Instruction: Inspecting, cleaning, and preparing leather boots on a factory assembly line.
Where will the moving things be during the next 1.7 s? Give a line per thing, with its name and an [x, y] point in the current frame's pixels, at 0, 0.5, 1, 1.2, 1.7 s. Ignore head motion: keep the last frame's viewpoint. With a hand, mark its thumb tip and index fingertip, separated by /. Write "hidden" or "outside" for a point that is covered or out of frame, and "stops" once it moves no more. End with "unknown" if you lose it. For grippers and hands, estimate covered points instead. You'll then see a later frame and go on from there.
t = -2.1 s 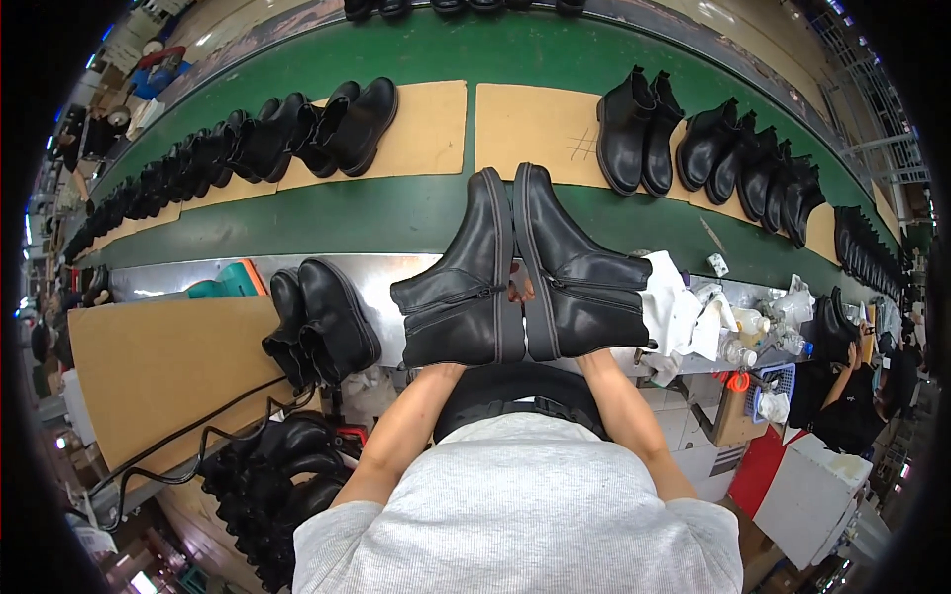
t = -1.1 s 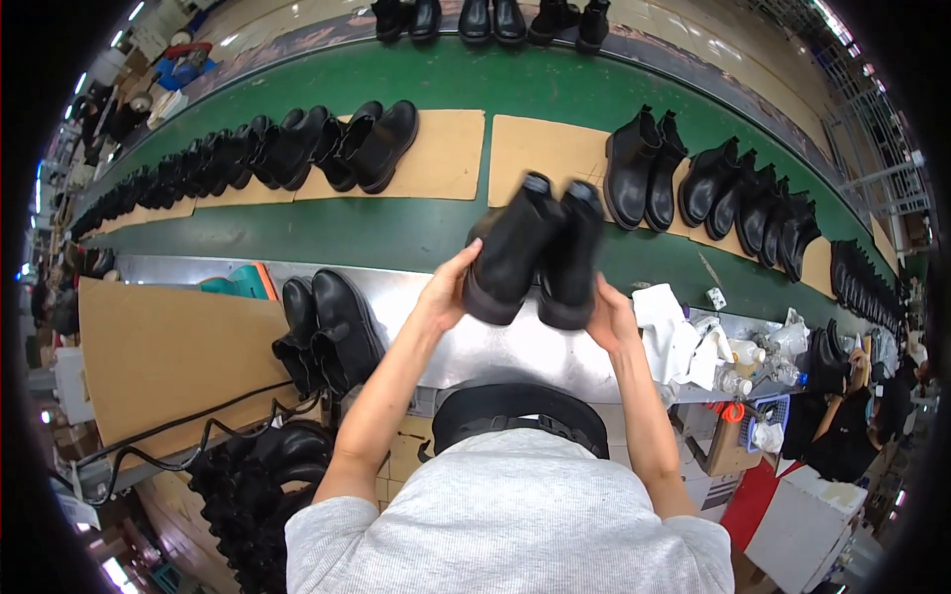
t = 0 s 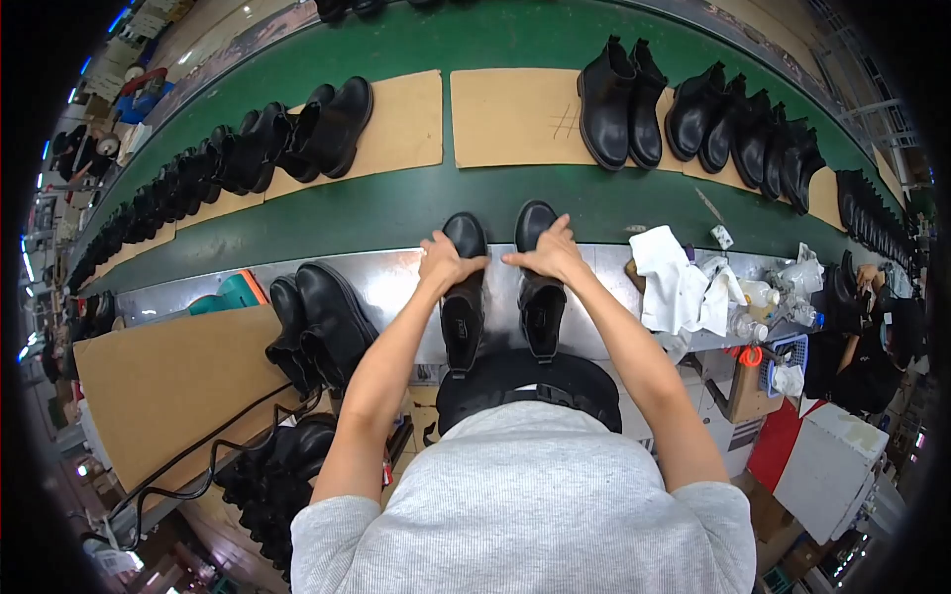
black leather ankle boot: [464, 290] [446, 295] [451, 290] [442, 276] [456, 279]
black leather ankle boot: [539, 282] [576, 288] [570, 280] [535, 271] [506, 277]
left hand: [483, 268]/[428, 237] [441, 242]/[461, 236] [433, 228]/[464, 213] [445, 239]/[415, 224] [385, 294]/[399, 294]
right hand: [513, 258]/[565, 226] [560, 241]/[546, 233] [566, 226]/[533, 218] [521, 239]/[553, 211] [572, 292]/[564, 295]

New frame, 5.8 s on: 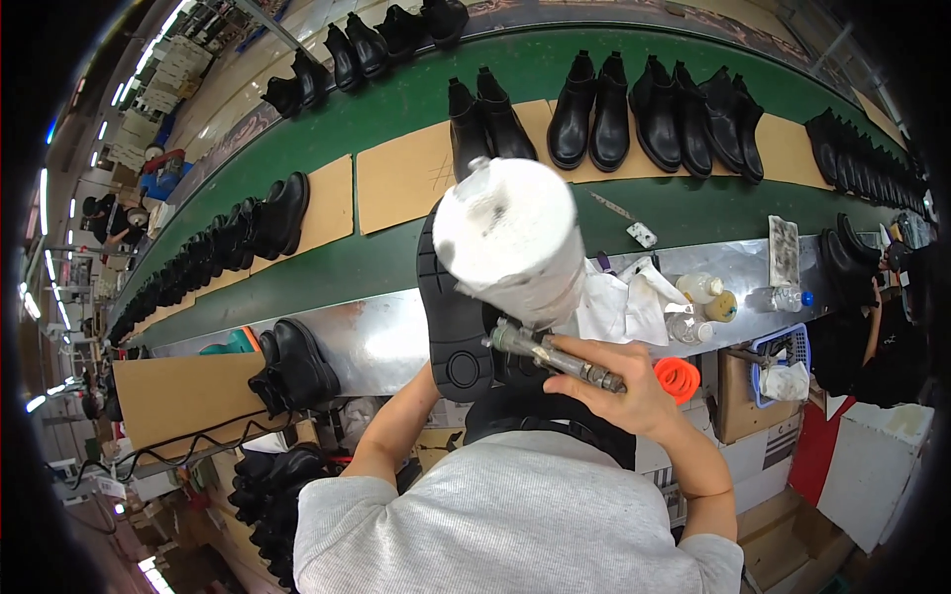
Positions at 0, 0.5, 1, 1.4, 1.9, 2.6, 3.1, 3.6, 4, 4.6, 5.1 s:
black leather ankle boot: hidden hidden hidden [453, 286] [341, 215] [326, 207] [329, 208] [317, 211] stops
black leather ankle boot: hidden hidden hidden [401, 283] [368, 212] [346, 196] [347, 195] [340, 204] stops
black leather ankle boot: [343, 59] [343, 59] [343, 59] [343, 59] [343, 59] [343, 59] [347, 65] [327, 177] [400, 306] stops
black leather ankle boot: [369, 48] [369, 48] [369, 48] [369, 48] [369, 48] [369, 48] [378, 60] [343, 223] [431, 333] [443, 326] [463, 355]
spray gun with white cup: [520, 282] [531, 259] [797, 252] [759, 258] stops
small brown cleaning block: hidden hidden hidden hidden hidden hidden hidden hidden [518, 286] [544, 285] [450, 346]
right hand: [556, 390]/[558, 343] [561, 374]/[563, 326] [769, 287]/[768, 286] [737, 288]/[738, 283] [789, 315]/[799, 310] [366, 56]/[350, 29] [368, 49]/[367, 38] [357, 187]/[354, 175] [473, 334]/[470, 322] [558, 290]/[567, 287] [470, 341]/[477, 331]

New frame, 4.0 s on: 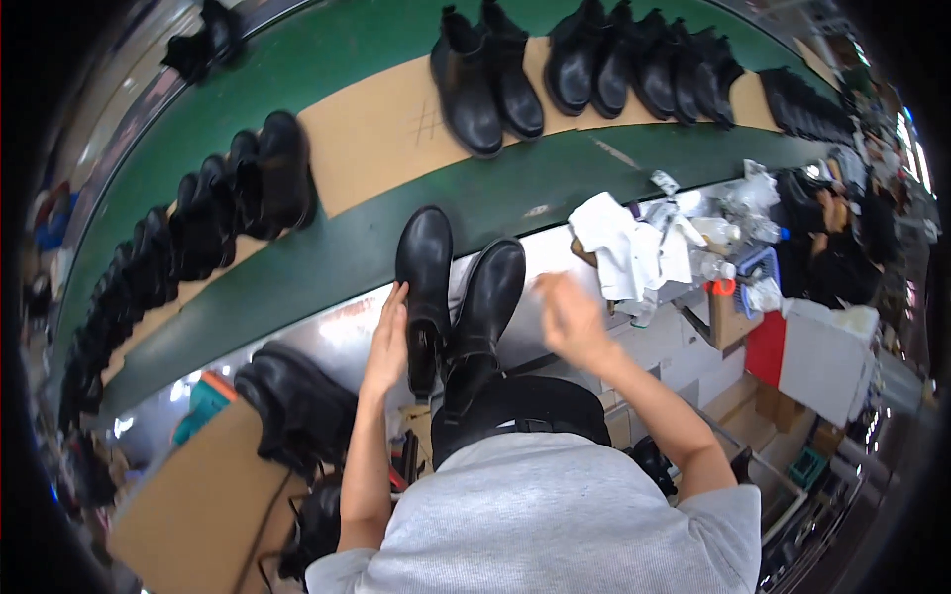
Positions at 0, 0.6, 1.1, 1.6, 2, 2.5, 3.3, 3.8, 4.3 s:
black leather ankle boot: [483, 319] [491, 307] [506, 331] [516, 340] [517, 341] [517, 342] [515, 346] [521, 341] [527, 340]
small brown cleaning block: [581, 251] [593, 244] [524, 332] [511, 309] [519, 311] [541, 336] [509, 325] [555, 316] [549, 299]
left hand: [399, 309]/[401, 292] [474, 320]/[481, 313] [534, 359]/[541, 353] [552, 360]/[562, 357] [553, 363]/[561, 358] [552, 361]/[561, 358] [549, 359]/[556, 358] [547, 364]/[553, 361] [535, 362]/[540, 358]
right hand: [535, 310]/[531, 298] [595, 244]/[599, 239] [521, 316]/[524, 303] [514, 294]/[521, 282] [524, 302]/[527, 287] [538, 319]/[537, 304] [520, 326]/[508, 313] [555, 318]/[548, 301] [554, 312]/[546, 295]

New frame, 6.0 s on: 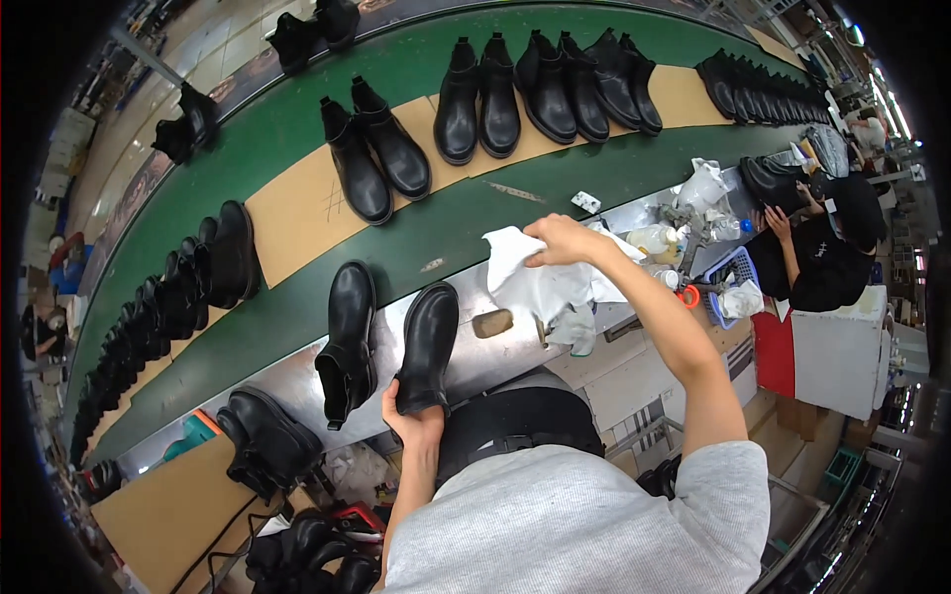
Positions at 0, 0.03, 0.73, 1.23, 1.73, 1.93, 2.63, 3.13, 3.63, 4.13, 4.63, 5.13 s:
black leather ankle boot: [426, 349] [428, 348] [447, 324] [440, 322] [419, 331] [419, 337] [426, 340] [431, 339] [427, 335] [429, 336] [446, 327] [428, 335]
white cleaning cloth: [528, 272] [525, 263] [659, 329] [610, 362] [565, 389] [494, 386] [493, 391] [509, 397] [505, 387] [510, 370] [519, 361] [514, 372]
clear plastic bottle: [661, 276] [661, 276] [661, 276] [660, 300] [668, 285] stops
left hand: [394, 384]/[406, 367] [393, 383]/[406, 366] [386, 362]/[414, 331] [412, 396]/[425, 341] [442, 406]/[441, 364] [469, 421]/[471, 414] [465, 423]/[468, 418] [448, 411]/[460, 408] [479, 421]/[477, 413] [491, 414]/[486, 397] [454, 402]/[475, 360] [490, 403]/[493, 395]
right hand: [531, 269]/[530, 240] [533, 268]/[537, 241] [681, 300]/[675, 288] [614, 343]/[637, 318] [568, 323]/[538, 303] [475, 347]/[466, 310] [473, 368]/[481, 340] [479, 375]/[496, 349] [481, 367]/[497, 344] [482, 357]/[504, 337] [485, 345]/[500, 329] [485, 341]/[501, 322]

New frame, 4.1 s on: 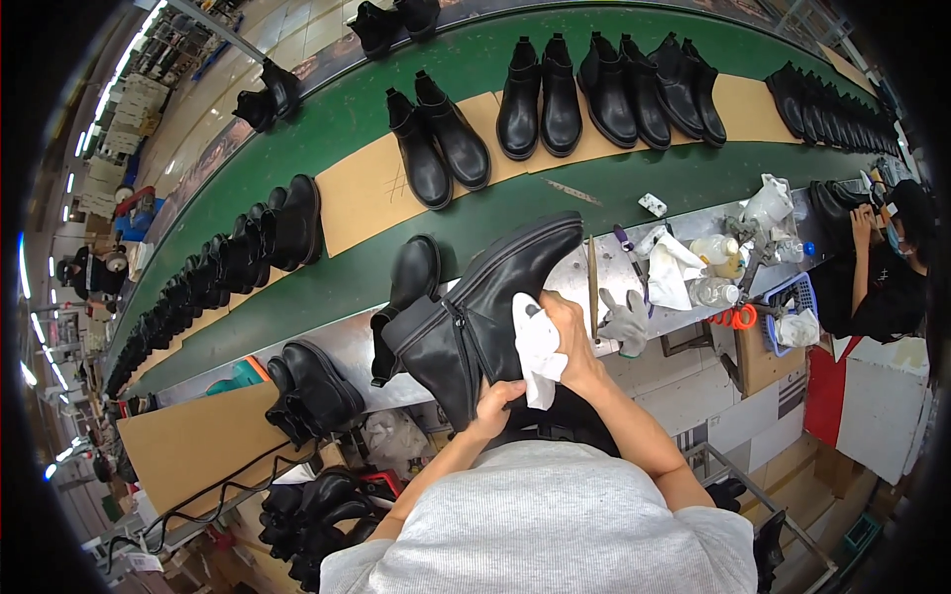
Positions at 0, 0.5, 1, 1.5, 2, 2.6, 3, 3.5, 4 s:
black leather ankle boot: [475, 312] [492, 305] [476, 310] [503, 297] [485, 302] [521, 286] [504, 277] [500, 277] [488, 270]
white cleaning cloth: [536, 346] [547, 340] [538, 349] [646, 302] [575, 298] stops
stained white rag: [673, 269] [673, 269] [673, 269] [673, 269] [655, 248] [703, 289] [691, 274] [754, 264] [708, 260]
whitish plastic bottle: [713, 249] [713, 249] [713, 249] [713, 249] [713, 249] [713, 249] [722, 231] [822, 235] [709, 242]
left hand: [524, 397]/[521, 377] [488, 377]/[517, 340] [525, 385]/[529, 378] [486, 362]/[511, 329] [461, 370]/[480, 332] [477, 345]/[500, 313] [472, 329]/[499, 308] [468, 331]/[494, 294] [460, 337]/[486, 299]
right hand: [521, 337]/[546, 321] [526, 326]/[543, 313] [526, 322]/[545, 307] [657, 278]/[659, 260] [637, 259]/[648, 225] [731, 263]/[738, 258] [714, 246]/[720, 236] [758, 251]/[777, 249] [729, 240]/[727, 232]

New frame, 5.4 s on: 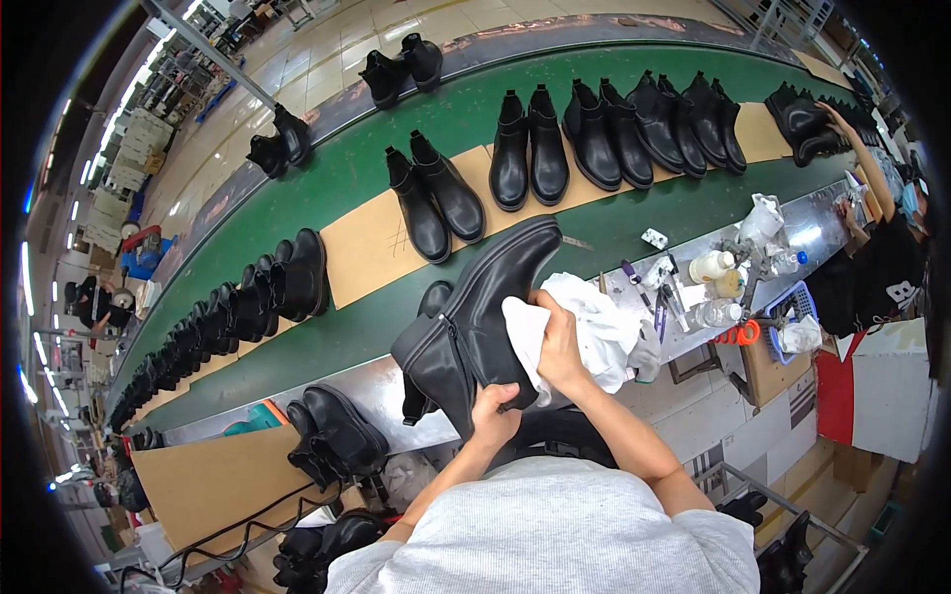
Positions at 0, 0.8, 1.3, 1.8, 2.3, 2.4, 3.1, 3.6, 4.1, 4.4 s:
black leather ankle boot: [428, 319] [428, 319] [435, 350] [444, 349] [430, 346] [425, 355] [422, 362] [434, 319] [483, 296] [568, 311]
black leather ankle boot: [473, 319] [467, 341] [460, 357] [499, 322] [424, 330] [419, 337] [417, 348] [470, 399] stops
white cleaning cloth: [602, 327] [602, 327] [602, 327] [602, 327] [602, 327] [602, 327] [602, 327] [591, 332] [603, 341] [660, 349]
stained white rag: [528, 339] [658, 305] stops
left hand: [508, 398]/[513, 381] [461, 361]/[496, 341] [411, 340]/[413, 346] [436, 326]/[465, 328] [384, 351]/[413, 340] [372, 347]/[401, 333] [405, 349]/[426, 346] [416, 314]/[417, 301] [478, 303]/[471, 283] [560, 302]/[544, 288]
right hand: [514, 324]/[525, 309] [592, 329]/[585, 315] [511, 348]/[528, 346] [547, 327]/[531, 329] [520, 317]/[531, 294] [514, 314]/[533, 282] [501, 322]/[497, 329] [604, 309]/[608, 287] [623, 352]/[622, 331] [679, 369]/[675, 370]

